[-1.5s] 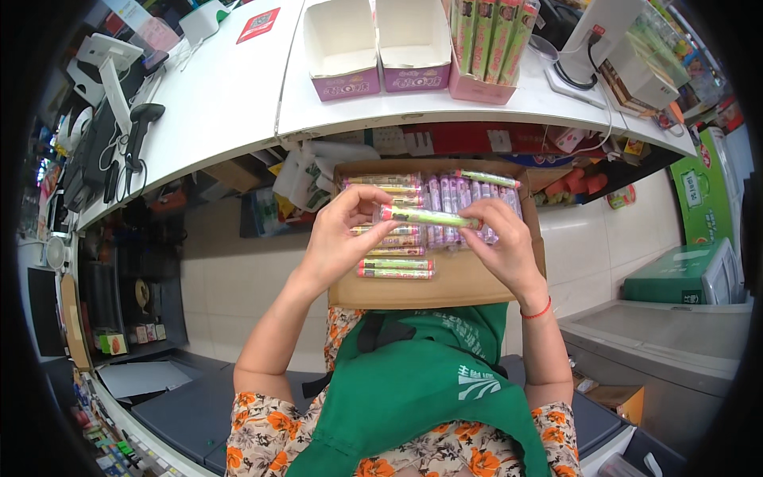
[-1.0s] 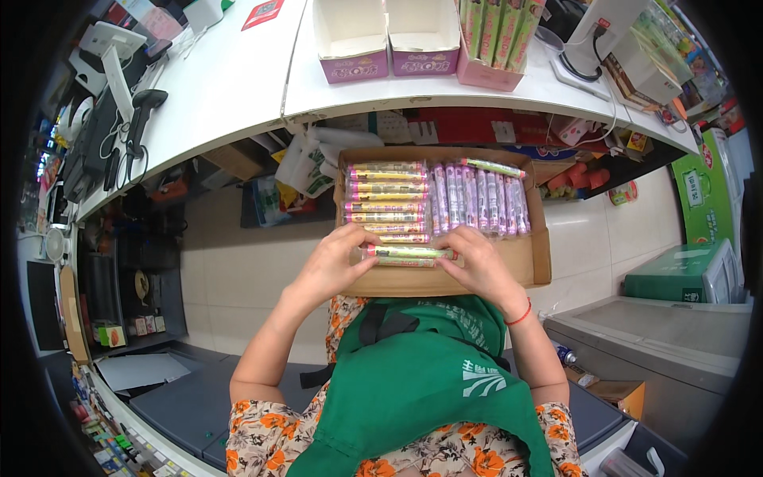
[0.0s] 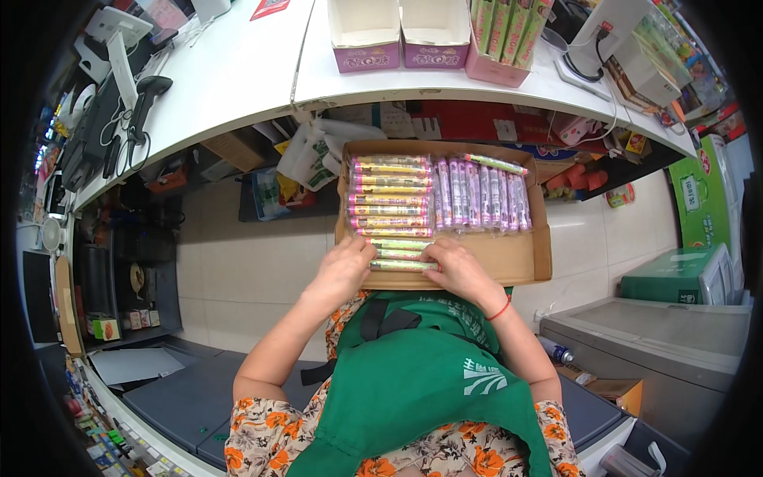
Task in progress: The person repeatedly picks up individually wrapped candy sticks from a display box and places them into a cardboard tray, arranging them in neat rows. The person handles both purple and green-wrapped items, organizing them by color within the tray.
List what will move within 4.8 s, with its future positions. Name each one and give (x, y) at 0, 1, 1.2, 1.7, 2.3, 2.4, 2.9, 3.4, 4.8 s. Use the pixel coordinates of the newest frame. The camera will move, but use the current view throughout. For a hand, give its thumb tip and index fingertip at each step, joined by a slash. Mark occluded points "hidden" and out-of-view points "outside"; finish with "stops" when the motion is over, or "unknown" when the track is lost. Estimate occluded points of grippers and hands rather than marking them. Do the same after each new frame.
green wrapped candy stick: (496, 163) (496, 163) (496, 163) (497, 164) (492, 166) (492, 167) (493, 168) (481, 181) (405, 251)
left hand: (366, 269)/(370, 257) (450, 216)/(454, 208) (463, 194)/(466, 188) (471, 170)/(475, 161) (462, 167)/(469, 156) (462, 167)/(469, 156) (462, 168)/(470, 157) (448, 182)/(458, 169) (370, 253)/(376, 243)
right hand: (427, 271)/(427, 258) (481, 230)/(481, 221) (499, 210)/(500, 202) (515, 183)/(515, 173) (515, 178)/(511, 165) (514, 178)/(511, 165) (515, 180)/(512, 167) (507, 194)/(504, 180) (433, 255)/(435, 244)

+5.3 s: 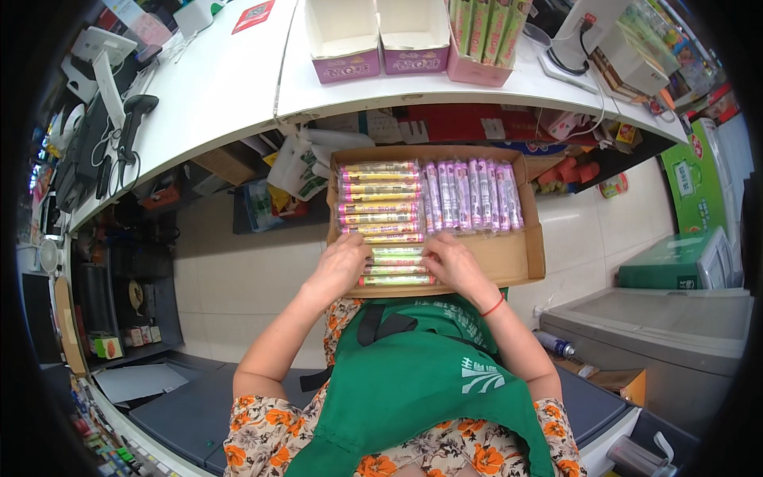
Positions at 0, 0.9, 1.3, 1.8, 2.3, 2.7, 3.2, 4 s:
left hand: (362, 262)/(365, 256) (375, 286)/(380, 252) (380, 284)/(385, 250) (430, 243)/(437, 215) (469, 171)/(479, 140) (498, 113)/(508, 73) (512, 73)/(512, 32) (513, 70)/(506, 27)
right hand: (424, 260)/(427, 253) (422, 269)/(428, 248) (424, 275)/(429, 252) (440, 232)/(444, 218) (475, 159)/(480, 144) (502, 101)/(510, 82) (508, 63)/(524, 42) (515, 55)/(524, 29)

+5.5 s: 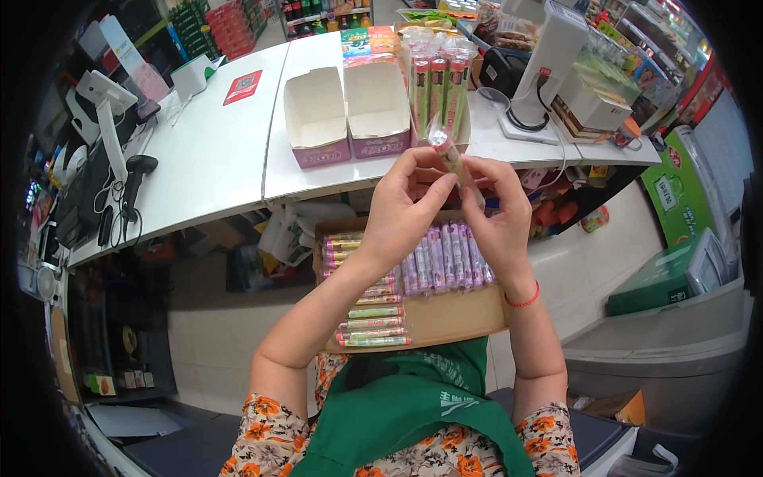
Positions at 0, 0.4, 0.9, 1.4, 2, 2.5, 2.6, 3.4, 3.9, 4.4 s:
green wrapped candy stick: (453, 161) (428, 222) (390, 267) (364, 297) (356, 306) (355, 309) (355, 309) (371, 306) stops
left hand: (451, 180)/(446, 156) (421, 224)/(414, 199) (374, 273)/(371, 255) (349, 303)/(348, 292) (343, 313)/(346, 302) (340, 312)/(344, 304) (341, 312)/(345, 304) (386, 288)/(387, 275) (413, 242)/(417, 229) (441, 179)/(447, 158)
right hand: (467, 188)/(464, 157) (451, 234)/(434, 211) (422, 274)/(410, 262) (395, 301)/(383, 292) (386, 310)/(373, 302) (382, 310)/(370, 303) (382, 309)/(370, 302) (400, 287)/(398, 278) (425, 241)/(428, 233) (453, 180)/(453, 172)

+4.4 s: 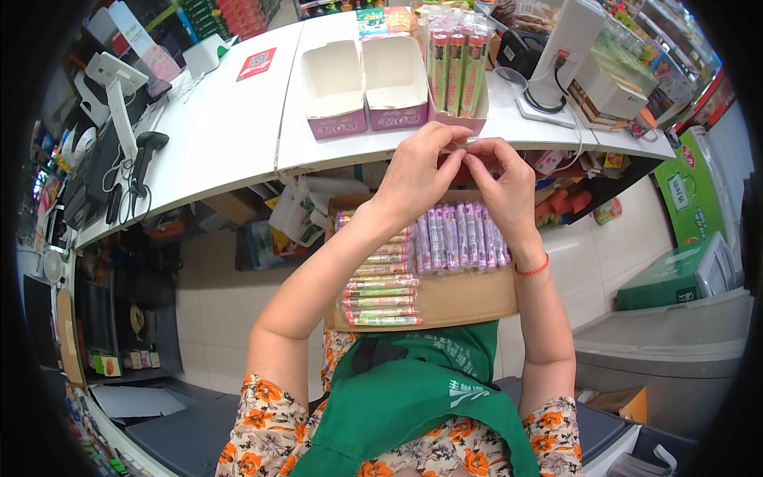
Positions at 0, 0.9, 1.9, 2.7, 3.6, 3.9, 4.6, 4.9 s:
green wrapped candy stick: (472, 76) (474, 70) (485, 63) (479, 92) (424, 194) (412, 226) (382, 273) (376, 283)
left hand: (458, 152)/(465, 132) (472, 111)/(463, 78) (477, 100)/(476, 63) (473, 107)/(465, 85) (414, 193)/(404, 168) (394, 224)/(383, 197) (362, 281)/(361, 268) (356, 291)/(356, 278)
right hand: (470, 155)/(471, 147) (475, 102)/(484, 89) (480, 85)/(490, 69) (476, 114)/(486, 92) (444, 212)/(435, 193) (438, 240)/(426, 224) (406, 279)/(398, 268) (400, 288)/(393, 278)

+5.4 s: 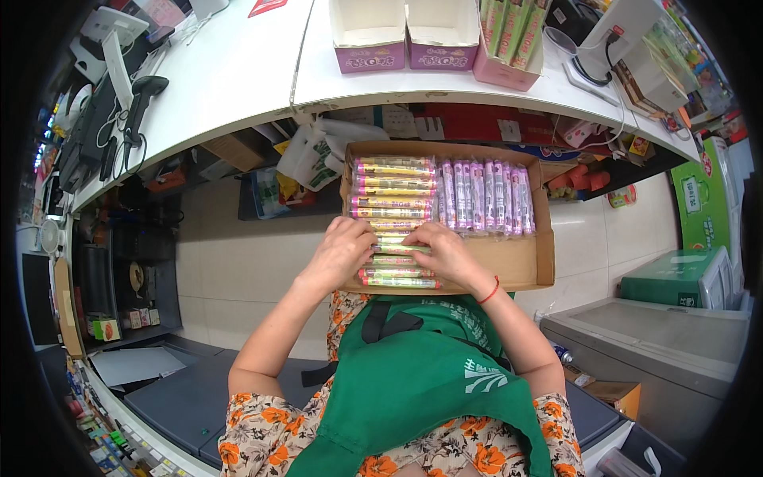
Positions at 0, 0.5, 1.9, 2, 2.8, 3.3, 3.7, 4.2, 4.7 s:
left hand: (369, 253)/(372, 241) (366, 257)/(369, 246) (384, 256)/(390, 239) (388, 255)/(393, 237) (475, 173)/(484, 152) (500, 103)/(501, 80) (489, 51)/(487, 24) (486, 36)/(483, 9) (493, 28)/(488, 3)
right hand: (415, 252)/(409, 242) (435, 255)/(435, 237) (435, 253)/(441, 240) (436, 251)/(441, 238) (482, 160)/(484, 151) (508, 99)/(506, 82) (506, 58)/(510, 35) (498, 49)/(502, 28) (506, 46)/(508, 20)

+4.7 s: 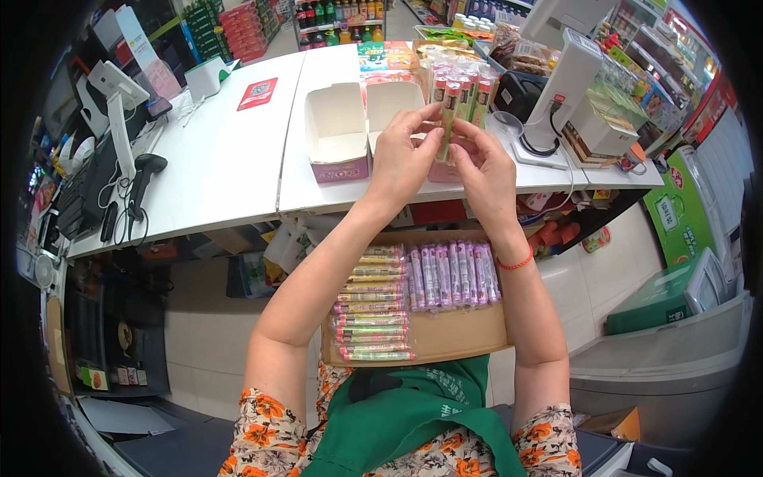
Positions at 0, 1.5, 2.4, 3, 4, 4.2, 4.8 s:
green wrapped candy stick: (447, 122) (444, 128) (410, 222) (403, 267) (381, 324) (380, 331) (378, 331)
left hand: (441, 131)/(438, 105) (441, 131)/(431, 112) (376, 223)/(359, 184) (364, 275)/(356, 255) (346, 332)/(346, 319) (345, 338)/(346, 328) (344, 346)/(345, 339)
right hand: (453, 146)/(455, 120) (454, 167)/(458, 143) (448, 238)/(454, 217) (437, 270)/(440, 260) (412, 326)/(414, 318) (410, 335)/(411, 328) (408, 343)/(417, 337)

